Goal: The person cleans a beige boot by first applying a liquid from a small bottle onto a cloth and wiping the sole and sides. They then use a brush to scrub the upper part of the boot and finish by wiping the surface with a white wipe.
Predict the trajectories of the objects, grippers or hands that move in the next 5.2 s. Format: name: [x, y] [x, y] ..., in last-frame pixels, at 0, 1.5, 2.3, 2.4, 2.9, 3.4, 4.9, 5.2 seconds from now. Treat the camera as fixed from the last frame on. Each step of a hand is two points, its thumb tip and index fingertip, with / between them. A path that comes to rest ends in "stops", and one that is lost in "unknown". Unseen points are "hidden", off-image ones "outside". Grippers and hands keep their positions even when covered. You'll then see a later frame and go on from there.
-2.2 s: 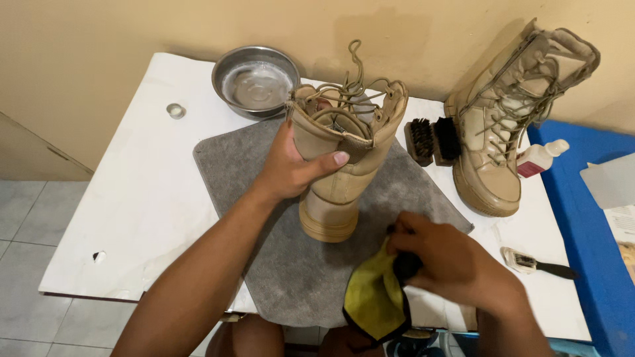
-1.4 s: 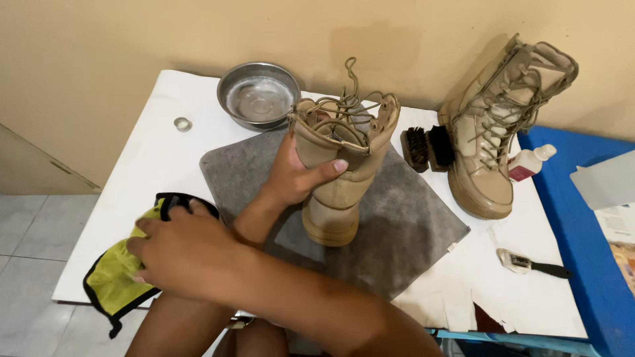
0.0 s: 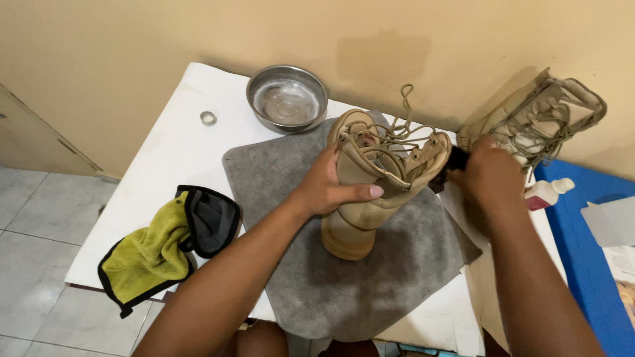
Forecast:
beige lace-up boot: [372, 185] [367, 181] [366, 176] [370, 179] [397, 143] [408, 155] [403, 178] [407, 182]
wooden brush with black bristles: [457, 160] [311, 80] [515, 108] [528, 138] [522, 161] [527, 171] [462, 202] [414, 232]
left hand: [382, 195]/[382, 148] [368, 204]/[379, 154] [368, 182]/[370, 143] [373, 177]/[374, 141] [427, 114]/[410, 89] [444, 127]/[437, 105] [423, 164]/[403, 150] [417, 177]/[399, 167]
right hand: [462, 169]/[484, 153] [309, 79]/[307, 63] [528, 112]/[524, 85] [527, 146]/[546, 114] [495, 175]/[516, 142] [463, 193]/[522, 144] [396, 214]/[435, 203] [374, 232]/[414, 221]

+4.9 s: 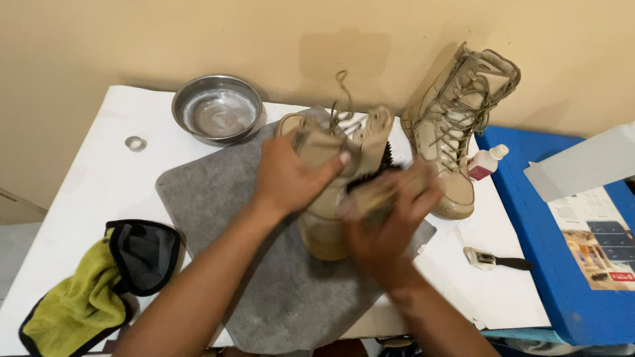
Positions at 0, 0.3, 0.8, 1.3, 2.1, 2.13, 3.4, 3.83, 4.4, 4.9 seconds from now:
wooden brush with black bristles: [382, 190] [344, 226] [352, 217] [385, 203] [337, 225] [338, 225] [360, 218] [384, 204] [347, 220] [362, 211]
left hand: [351, 156]/[332, 145] [347, 170]/[330, 163] [345, 171]/[327, 164] [348, 171]/[332, 165] stops
right hand: [337, 210]/[372, 193] [320, 232]/[358, 214] [319, 234]/[351, 217] [337, 215]/[375, 199] [312, 239]/[332, 225] [313, 237]/[333, 224] [327, 237]/[353, 218] [349, 209]/[389, 187] [323, 228]/[365, 203] [338, 221]/[369, 198]

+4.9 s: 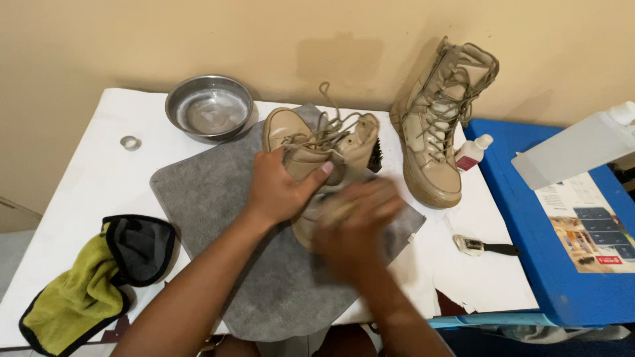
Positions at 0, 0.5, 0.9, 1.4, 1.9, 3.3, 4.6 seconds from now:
wooden brush with black bristles: [352, 201] [371, 195] [320, 215] [310, 223] [305, 226] [361, 190] [345, 201]
right hand: [330, 212]/[358, 188] [323, 214]/[353, 192] [303, 210]/[336, 187] [300, 225]/[330, 198] [296, 226]/[326, 205] [324, 202]/[358, 180] [329, 208]/[357, 182]

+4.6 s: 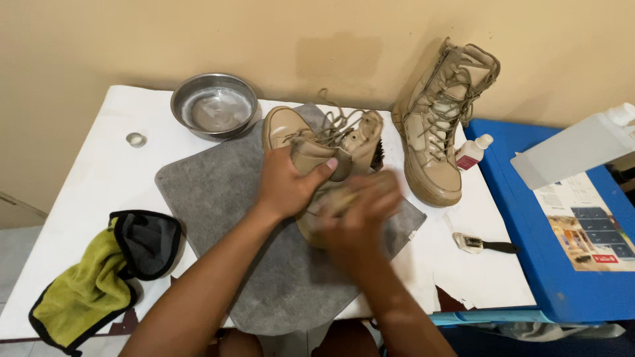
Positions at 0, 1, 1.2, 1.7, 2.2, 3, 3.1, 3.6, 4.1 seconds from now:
wooden brush with black bristles: [352, 196] [337, 205] [310, 230] [404, 164] [412, 155] [403, 169] [403, 170] [398, 173] [398, 173]
right hand: [333, 205]/[361, 180] [328, 215]/[369, 181] [312, 228]/[325, 208] [383, 164]/[419, 152] [410, 149]/[426, 148] [393, 184]/[417, 188] [397, 186]/[418, 186] [399, 227]/[409, 229] [385, 224]/[392, 225]

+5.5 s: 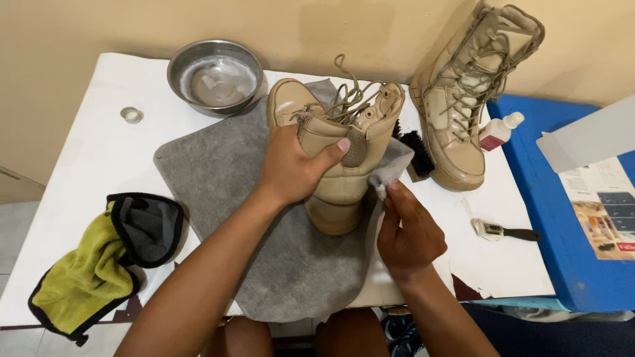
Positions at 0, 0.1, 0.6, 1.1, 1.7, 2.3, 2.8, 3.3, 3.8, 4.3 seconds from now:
left hand: [349, 139]/[345, 127] [351, 140]/[345, 129] [354, 140]/[345, 127] [354, 141]/[347, 135] [357, 142]/[350, 135] [353, 143]/[343, 126] [354, 144]/[346, 130] [364, 141]/[348, 126] [370, 141]/[352, 132] [375, 139]/[353, 133]
right hand: [389, 200]/[385, 188] [370, 203]/[361, 190] [365, 216]/[360, 206] [337, 214]/[333, 201] [340, 206]/[336, 203] [409, 181]/[404, 184] [355, 204]/[352, 210] [384, 215]/[378, 222] [344, 204]/[363, 196] [353, 208]/[340, 210]

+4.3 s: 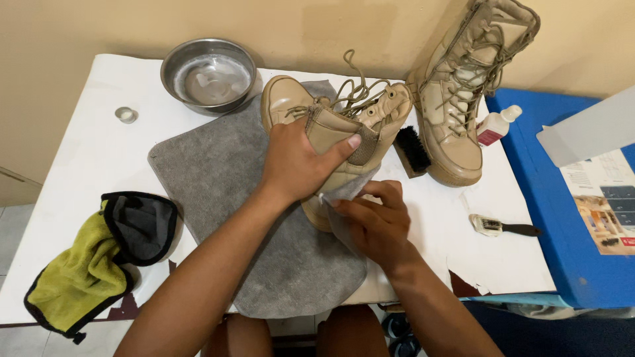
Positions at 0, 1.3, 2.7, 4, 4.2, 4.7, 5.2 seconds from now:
beige lace-up boot: [339, 149] [339, 147] [339, 148] [334, 122] [327, 127] [319, 137] [315, 106]
left hand: [364, 134]/[343, 128] [358, 136]/[345, 129] [347, 143]/[335, 134] [326, 63]/[330, 57] [307, 93]/[322, 68] [346, 190]/[280, 66] [318, 59]/[240, 9]
right hand: [345, 204]/[331, 206] [339, 206]/[336, 189] [444, 176]/[431, 181] [377, 106]/[352, 96] [371, 126]/[347, 104] [380, 118]/[362, 120] [410, 117]/[379, 110]

